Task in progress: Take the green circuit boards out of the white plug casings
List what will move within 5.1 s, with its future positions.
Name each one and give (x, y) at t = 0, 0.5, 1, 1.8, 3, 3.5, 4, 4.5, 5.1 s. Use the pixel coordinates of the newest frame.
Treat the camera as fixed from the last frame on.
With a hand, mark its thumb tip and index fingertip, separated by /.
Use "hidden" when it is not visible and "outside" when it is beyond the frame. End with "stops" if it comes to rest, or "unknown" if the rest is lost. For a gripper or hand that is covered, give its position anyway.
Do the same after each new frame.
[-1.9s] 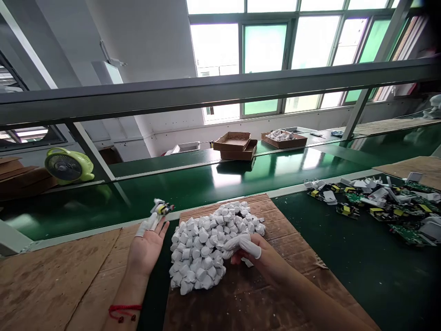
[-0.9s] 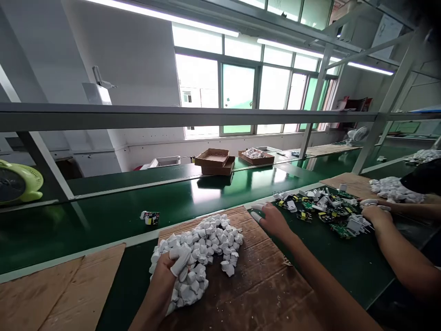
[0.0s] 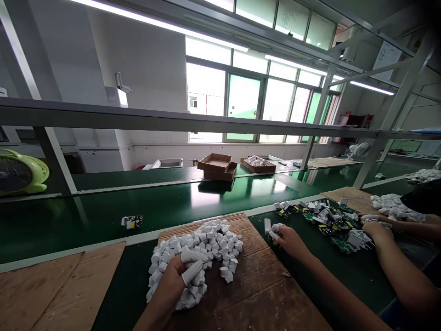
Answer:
green circuit board wired to white plug cover: (270, 230) (236, 270) (199, 248) (195, 237) (205, 250) (210, 251) stops
left hand: (209, 263)/(208, 263) (213, 279)/(217, 255) (199, 254)/(203, 253) (186, 245)/(192, 237) (201, 259)/(192, 239) (208, 262)/(198, 240) (202, 257)/(194, 241) (205, 258)/(199, 241) (206, 259)/(199, 246)
right hand: (279, 236)/(277, 240) (241, 242)/(240, 246) (219, 254)/(209, 240) (237, 276)/(233, 275) (238, 259)/(229, 257) (229, 261)/(218, 257) (217, 260)/(214, 259) (226, 259)/(219, 249) (225, 248)/(225, 242)

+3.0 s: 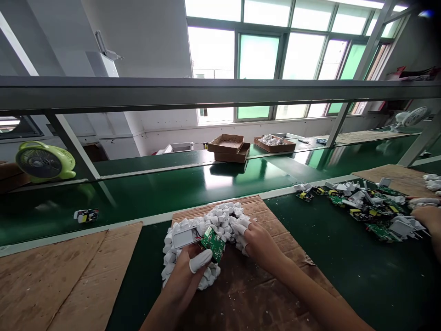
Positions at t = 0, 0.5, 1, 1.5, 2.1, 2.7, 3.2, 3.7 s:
green circuit board wired to white plug cover: (210, 244) (216, 245) (213, 244) (214, 245) (217, 245) (220, 250) (224, 259) (233, 267)
small white plastic cap: hidden (230, 235) (229, 244) (235, 238) (232, 239) (236, 242) hidden hidden
left hand: (210, 246)/(202, 223) (217, 249)/(208, 223) (211, 244)/(204, 224) (214, 245)/(209, 225) (215, 245)/(210, 229) (225, 253)/(220, 230) (233, 277)/(220, 230) unknown
right hand: (252, 242)/(242, 239) (242, 243)/(230, 239) (229, 244)/(226, 243) (238, 246)/(230, 234) (236, 234)/(236, 226) (236, 248)/(225, 234) (234, 257)/(222, 219) (242, 275)/(222, 240)

